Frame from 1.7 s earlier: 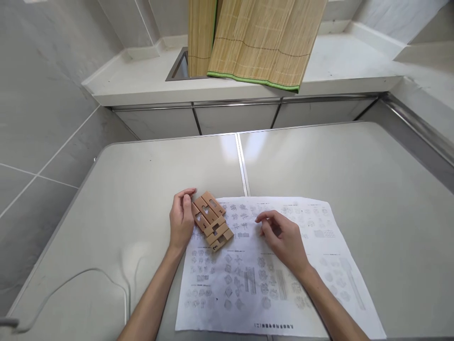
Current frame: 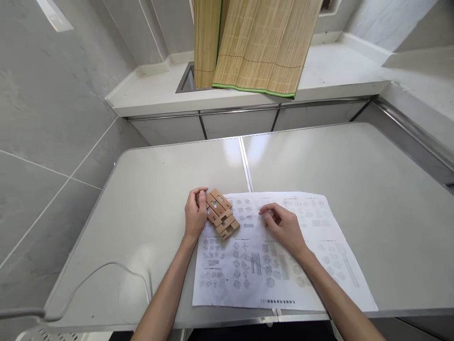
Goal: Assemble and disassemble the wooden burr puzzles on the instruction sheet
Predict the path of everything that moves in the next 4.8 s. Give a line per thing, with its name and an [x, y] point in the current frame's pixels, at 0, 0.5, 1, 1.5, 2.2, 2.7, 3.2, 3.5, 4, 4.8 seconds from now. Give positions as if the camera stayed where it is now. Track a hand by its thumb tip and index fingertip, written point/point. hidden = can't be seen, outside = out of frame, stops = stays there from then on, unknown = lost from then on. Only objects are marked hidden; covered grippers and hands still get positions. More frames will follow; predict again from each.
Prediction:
left hand: [203, 192]/[206, 190] [203, 191]/[206, 190] [202, 190]/[205, 189] [202, 190]/[205, 189] [220, 199]/[220, 195] [220, 199]/[223, 197] [226, 205]/[222, 194] [225, 208]/[222, 194] [223, 209]/[220, 193] [221, 205]/[216, 191]

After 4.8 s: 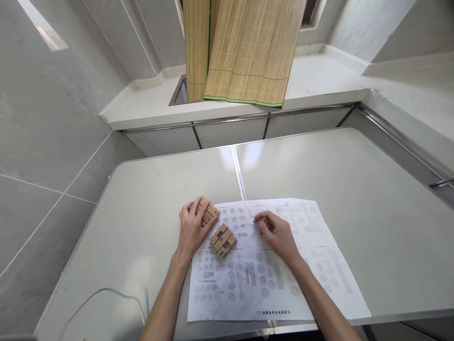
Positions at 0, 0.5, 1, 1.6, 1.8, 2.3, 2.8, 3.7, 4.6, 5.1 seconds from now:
slotted brown wooden cross puzzle: [206, 211] [207, 209] [208, 210] [207, 210] [216, 215] [255, 243] [271, 218] [262, 227] [263, 229] [261, 235]
left hand: [216, 216]/[211, 202] [214, 213]/[209, 200] [216, 213]/[206, 198] [216, 215]/[204, 196] [227, 225]/[217, 202] [266, 260]/[261, 228] [269, 283]/[271, 271] [253, 237]/[250, 245] [244, 237]/[239, 251] [245, 239]/[236, 253]
right hand: [261, 221]/[256, 224] [261, 221]/[256, 224] [261, 221]/[256, 224] [260, 222]/[256, 224] [258, 221]/[255, 224] [250, 237]/[237, 230] [273, 207]/[261, 205] [263, 216]/[249, 209] [274, 207]/[253, 207] [268, 212]/[248, 211]

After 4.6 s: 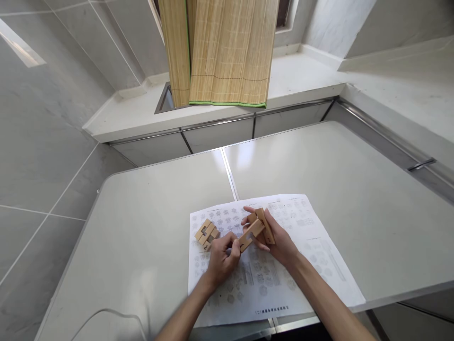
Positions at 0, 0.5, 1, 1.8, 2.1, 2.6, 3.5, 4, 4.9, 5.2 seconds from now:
right hand: [264, 207]/[244, 208] [258, 212]/[241, 213] stops

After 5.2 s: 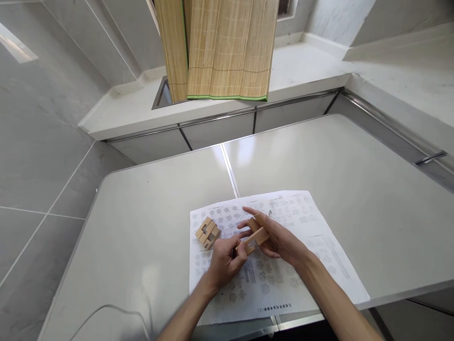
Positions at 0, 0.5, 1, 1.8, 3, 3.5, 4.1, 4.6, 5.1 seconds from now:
slotted brown wooden cross puzzle: [258, 237] [257, 235] [256, 233] [255, 235] [247, 222] [248, 223] [247, 222] [243, 220] [241, 220]
left hand: [242, 244]/[237, 258] [242, 243]/[234, 256] [247, 240]/[237, 256] [248, 239]/[240, 256] [234, 228]/[239, 233] [236, 229]/[241, 234] [237, 228]/[241, 234] [238, 228]/[242, 232] [239, 228]/[242, 228]
right hand: [261, 212]/[242, 208] [262, 212]/[245, 205] [260, 215]/[245, 206] [259, 215]/[242, 207] [257, 222]/[254, 239] [258, 222]/[261, 242] [255, 222]/[256, 242] [254, 221]/[257, 240] [254, 222]/[256, 237]

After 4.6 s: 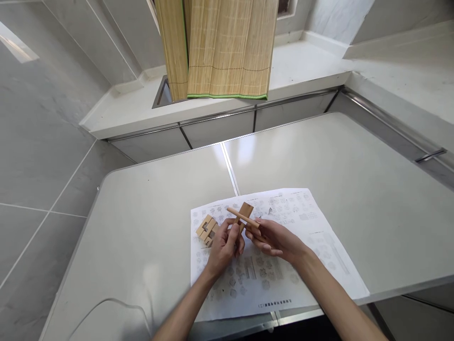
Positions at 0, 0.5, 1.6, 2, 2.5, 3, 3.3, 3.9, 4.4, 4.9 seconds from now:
slotted brown wooden cross puzzle: [243, 217] [241, 217] [237, 215] [237, 212] [239, 217] [237, 218] [235, 221] [235, 224] [240, 218] [281, 188]
left hand: [238, 224]/[242, 229] [239, 225]/[242, 225] [232, 221]/[236, 226] [229, 220]/[234, 226] [235, 224]/[239, 228] [232, 223]/[240, 231] [236, 232]/[242, 239] [232, 237]/[237, 246] [223, 223]/[232, 241] [226, 223]/[231, 236]
right hand: [253, 218]/[257, 237] [254, 218]/[255, 234] [259, 210]/[254, 220] [260, 209]/[251, 211] [253, 215]/[244, 217] [251, 215]/[244, 217] [244, 220]/[242, 220] [245, 227]/[246, 227] [244, 228]/[240, 234] [278, 195]/[274, 197]

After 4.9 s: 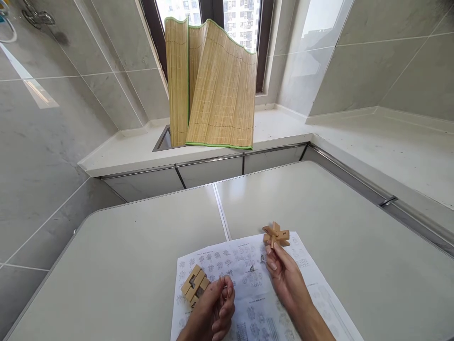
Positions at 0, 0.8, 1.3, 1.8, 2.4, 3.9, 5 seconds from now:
slotted brown wooden cross puzzle: [275, 236] [284, 236] stops
notched light wooden puzzle blocks: [196, 286] [196, 286] [196, 286] [196, 286] [198, 293] [225, 281] [226, 276]
left hand: [222, 277]/[227, 294] [223, 279]/[225, 296] [227, 286]/[227, 300] unknown
right hand: [273, 243]/[270, 244] [284, 239]/[280, 238] [277, 242]/[273, 241] [253, 256]/[252, 260] [251, 258]/[250, 262] [238, 295]/[234, 266] [239, 291]/[238, 259]

